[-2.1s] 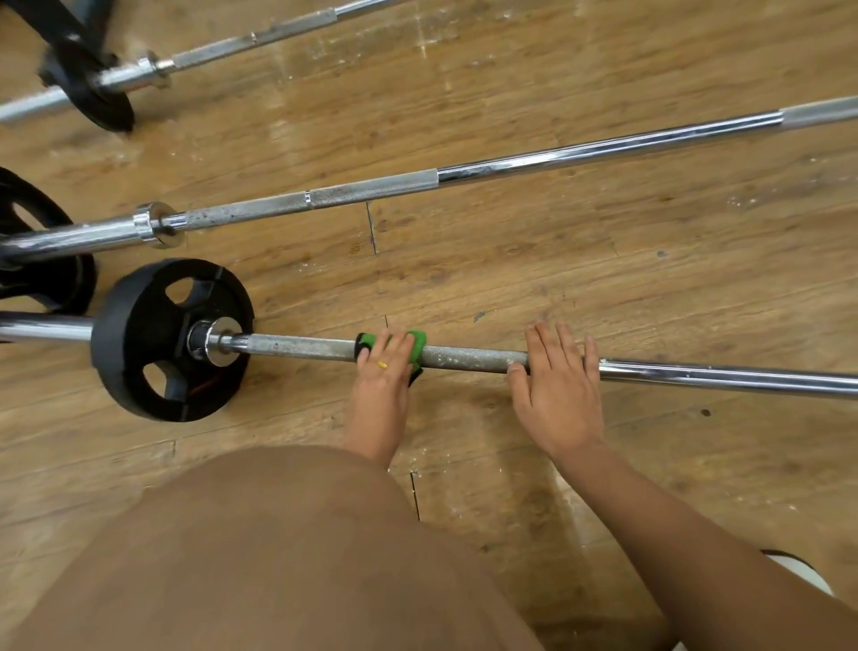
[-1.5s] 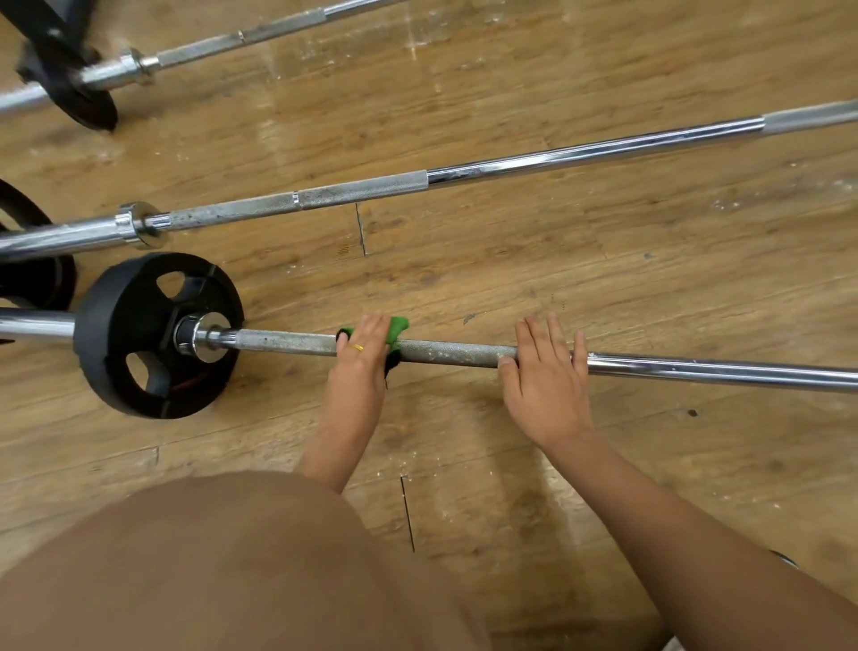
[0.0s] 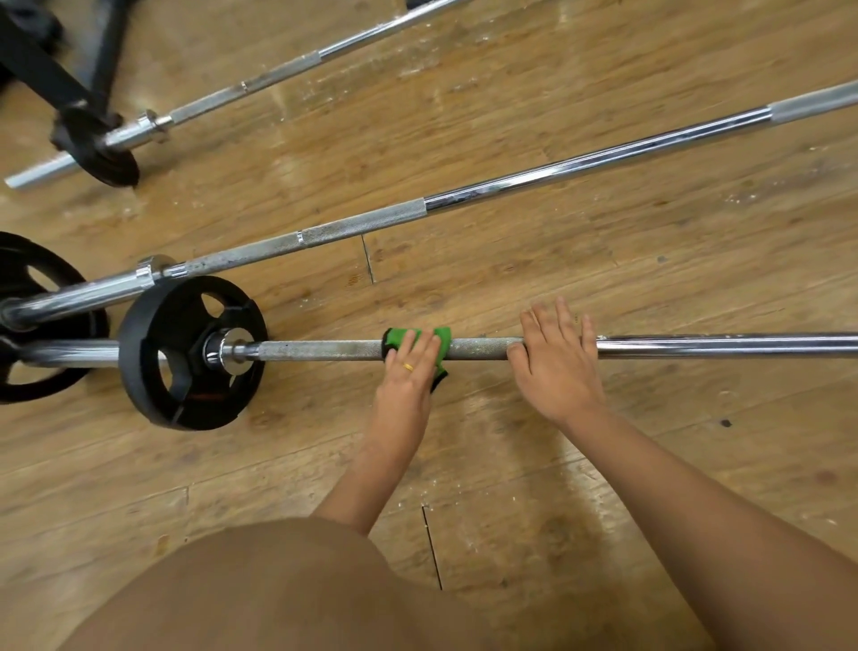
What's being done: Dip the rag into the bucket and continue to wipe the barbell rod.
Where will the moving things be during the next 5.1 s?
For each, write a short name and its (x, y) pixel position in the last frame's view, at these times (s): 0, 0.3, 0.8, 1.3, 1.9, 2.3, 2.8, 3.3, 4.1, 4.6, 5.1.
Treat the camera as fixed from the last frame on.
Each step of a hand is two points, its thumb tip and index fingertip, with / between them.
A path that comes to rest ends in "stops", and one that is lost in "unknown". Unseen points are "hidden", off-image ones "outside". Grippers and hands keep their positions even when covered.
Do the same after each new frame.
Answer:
green and black rag: (420, 344) (426, 340) (427, 343) (437, 352) (413, 366) (430, 386) (426, 383) (433, 387) (439, 401) (447, 426) (438, 427)
chrome barbell with thick black weight plates: (690, 346) (693, 344) (690, 349) (700, 358) (704, 386) (705, 404) (701, 406) (708, 405) (719, 427) (723, 453) (729, 460)
left hand: (423, 376)/(434, 336) (419, 361)/(423, 323) (425, 366)/(436, 329) (429, 382)/(440, 343) (409, 376)/(424, 351) (423, 405)/(431, 369) (421, 392)/(426, 363) (443, 410)/(458, 378) (437, 416)/(448, 386) (448, 452)/(465, 414) (426, 437)/(445, 409)
right hand: (519, 338)/(528, 306) (518, 337)/(527, 304) (516, 343)/(527, 308) (519, 354)/(527, 317) (521, 382)/(531, 343) (522, 401)/(534, 359) (523, 402)/(533, 366) (523, 403)/(532, 369) (523, 426)/(537, 383) (522, 456)/(542, 401) (519, 467)/(540, 407)

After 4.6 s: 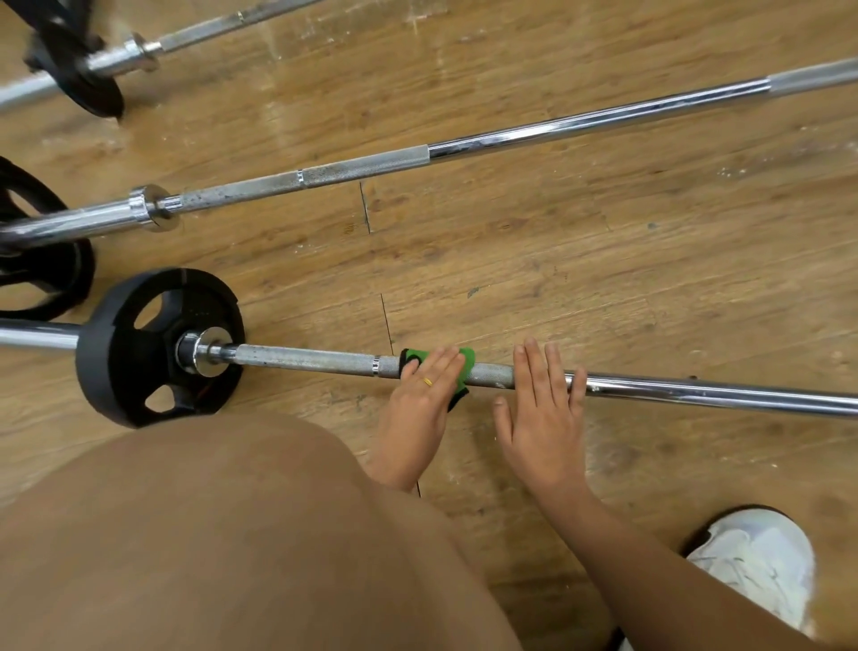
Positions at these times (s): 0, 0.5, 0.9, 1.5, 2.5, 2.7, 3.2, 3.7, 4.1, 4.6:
green and black rag: (440, 364) (431, 364) (443, 362) (449, 362) (445, 319) (464, 317) (466, 318) (456, 316) (448, 315) (460, 311)
chrome barbell with thick black weight plates: (689, 392) (694, 397) (695, 392) (695, 395) (687, 341) (689, 337) (689, 334) (671, 332) (675, 327) (668, 325)
left hand: (438, 388)/(457, 353) (419, 373)/(439, 347) (430, 385)/(448, 349) (454, 379)/(462, 350) (450, 334)/(462, 308) (464, 334)/(481, 307) (473, 335)/(483, 302) (381, 317)/(371, 288) (391, 312)/(372, 282) (387, 305)/(371, 279)
right hand: (507, 395)/(529, 345) (504, 404)/(528, 350) (505, 398)/(526, 346) (516, 417)/(525, 350) (516, 366)/(527, 302) (515, 359)/(526, 295) (514, 359)/(526, 293) (435, 370)/(441, 301) (475, 349)/(454, 296) (491, 345)/(469, 299)

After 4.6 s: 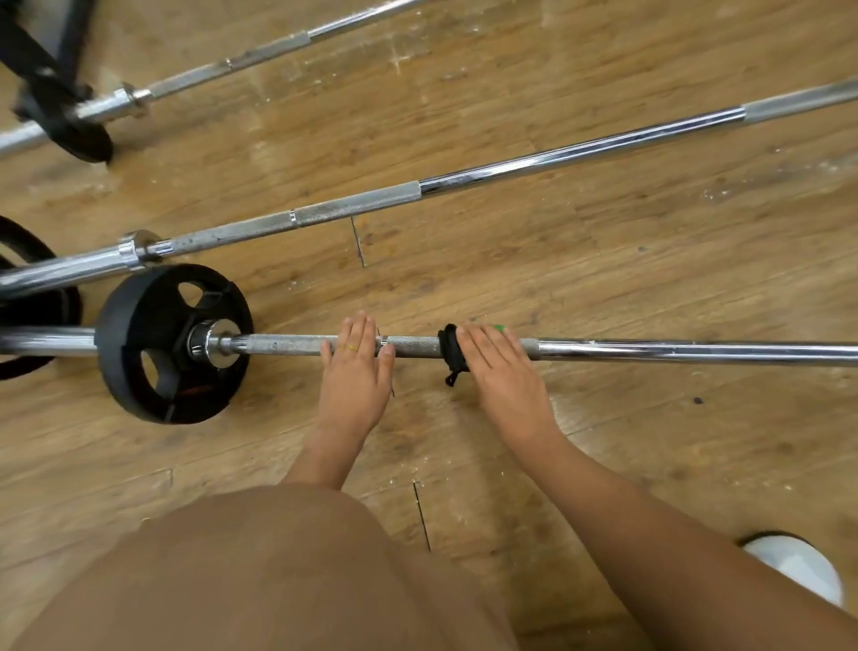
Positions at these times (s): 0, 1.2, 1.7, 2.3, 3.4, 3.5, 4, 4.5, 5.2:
green and black rag: (460, 345) (437, 360) (476, 377) (469, 385) (479, 394) (482, 395) (496, 409) (486, 396) (479, 359)
chrome barbell with thick black weight plates: (670, 352) (681, 369) (693, 389) (698, 402) (709, 411) (713, 413) (725, 430) (722, 414) (708, 366)
left hand: (386, 343)/(368, 316) (381, 369)/(369, 333) (379, 393)/(367, 353) (385, 403)/(373, 363) (411, 421)/(403, 378) (412, 425)/(405, 378) (409, 438)/(404, 391) (405, 427)/(403, 384) (408, 382)/(410, 335)
right hand: (493, 378)/(468, 332) (457, 390)/(442, 344) (488, 411)/(475, 358) (473, 419)/(472, 370) (477, 423)/(477, 377) (490, 428)/(484, 378) (510, 449)/(494, 392) (499, 421)/(484, 379) (502, 385)/(484, 342)

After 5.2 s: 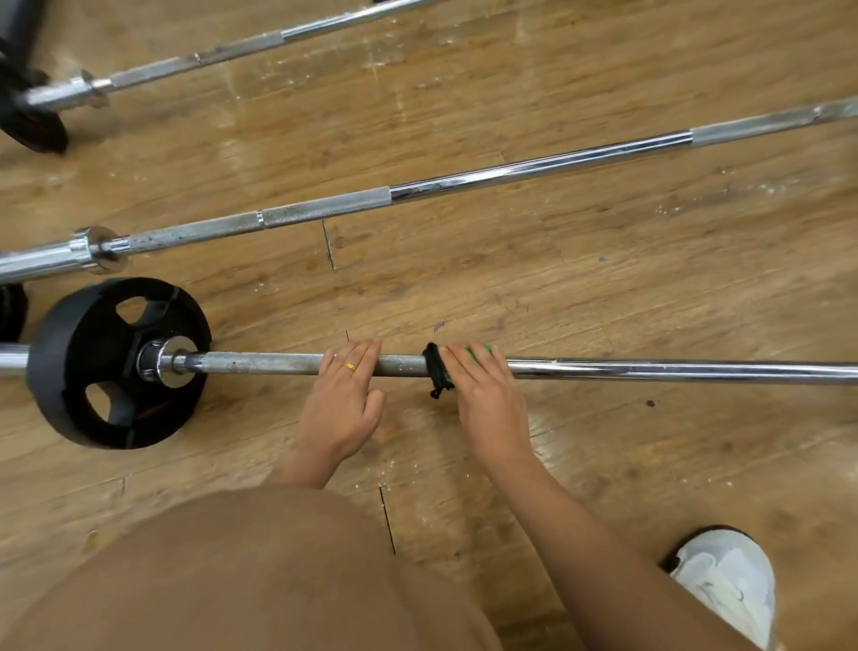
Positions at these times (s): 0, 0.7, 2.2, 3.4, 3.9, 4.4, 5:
green and black rag: (445, 362) (447, 351) (488, 345) (521, 345) (542, 338) (517, 351) (518, 371)
chrome barbell with thick black weight plates: (657, 370) (660, 353) (669, 349) (684, 350) (697, 345) (701, 355) (708, 378)
left hand: (374, 385)/(378, 339) (391, 373)/(398, 330) (398, 369)/(399, 328) (436, 370)/(432, 323) (437, 363)/(433, 320) (440, 382)/(431, 329) (437, 410)/(428, 354)
right hand: (467, 389)/(451, 347) (462, 366)/(447, 333) (473, 365)/(477, 325) (514, 374)/(513, 328) (531, 355)/(534, 321) (501, 374)/(505, 337) (506, 396)/(507, 356)

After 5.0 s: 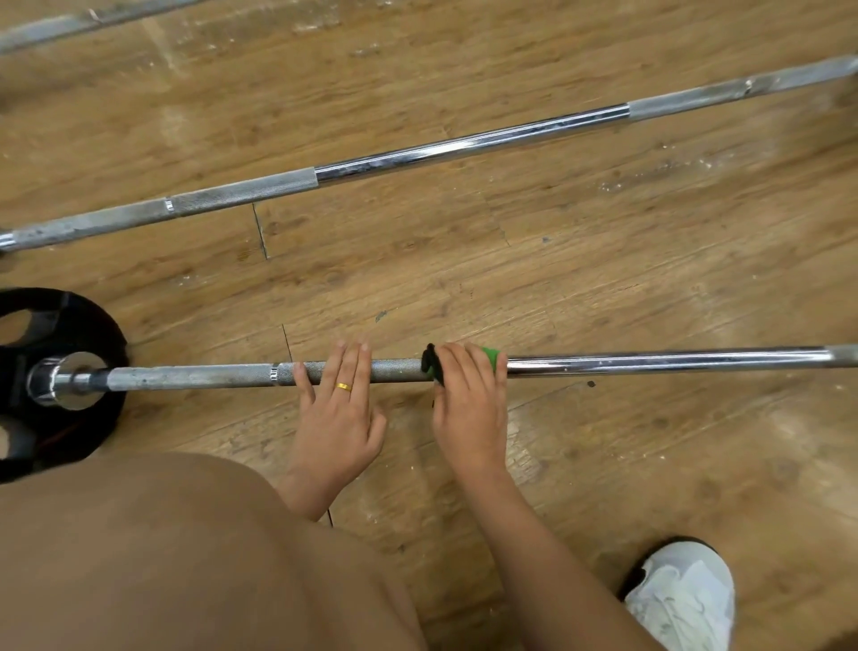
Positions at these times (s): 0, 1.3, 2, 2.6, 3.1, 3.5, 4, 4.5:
green and black rag: (454, 361) (473, 386) (477, 400) (486, 401) (470, 415) (465, 391) (493, 361) (542, 348)
chrome barbell with thick black weight plates: (635, 361) (641, 390) (650, 406) (651, 405) (651, 419) (647, 397) (644, 365) (637, 351)
left hand: (373, 406)/(362, 348) (382, 438)/(361, 376) (380, 461)/(359, 399) (379, 457)/(359, 396) (380, 479)/(360, 412) (365, 461)/(367, 390) (355, 349)/(410, 309) (471, 349)/(453, 316)
right hand: (443, 388)/(443, 347) (454, 411)/(455, 369) (461, 428)/(463, 385) (463, 423)/(466, 385) (443, 438)/(449, 398) (450, 415)/(452, 378) (483, 386)/(482, 349) (520, 364)/(524, 331)

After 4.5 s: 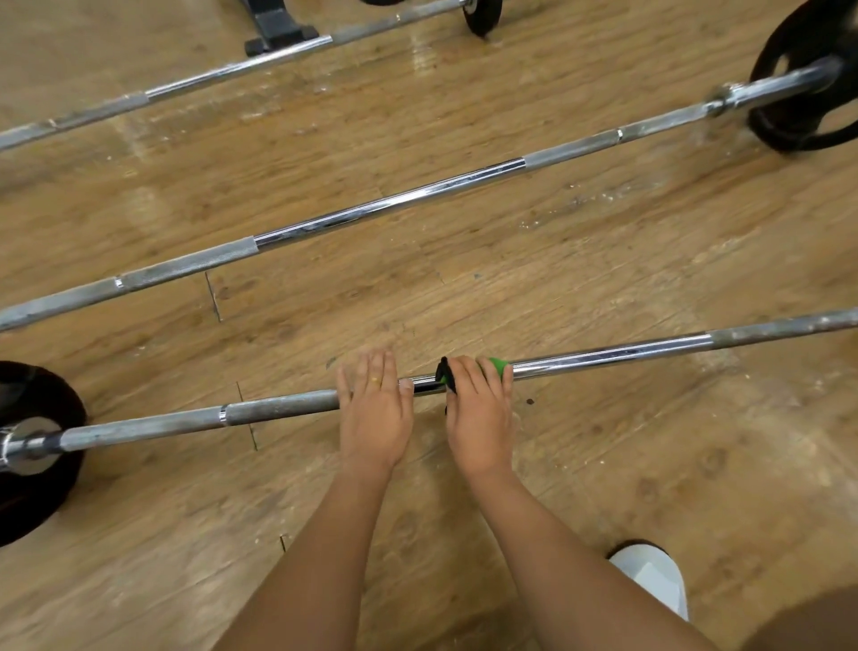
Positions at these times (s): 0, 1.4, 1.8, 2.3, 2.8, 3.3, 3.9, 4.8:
green and black rag: (469, 372) (477, 401) (468, 394) (457, 382) (474, 370) (473, 373) (463, 406) (485, 424)
chrome barbell with thick black weight plates: (550, 364) (561, 396) (552, 393) (560, 368) (557, 362) (562, 365) (567, 391) (576, 414)
left hand: (402, 380)/(389, 353) (412, 457)/(399, 402) (415, 450)/(400, 395) (409, 415)/(397, 372) (406, 409)/(394, 368) (406, 418)/(397, 373) (408, 459)/(397, 400) (418, 487)/(401, 426)
right hand: (452, 389)/(452, 359) (461, 420)/(459, 389) (458, 410)/(454, 385) (473, 394)/(454, 379) (484, 396)/(465, 356) (476, 399)/(462, 360) (474, 432)/(454, 390) (484, 452)/(470, 408)

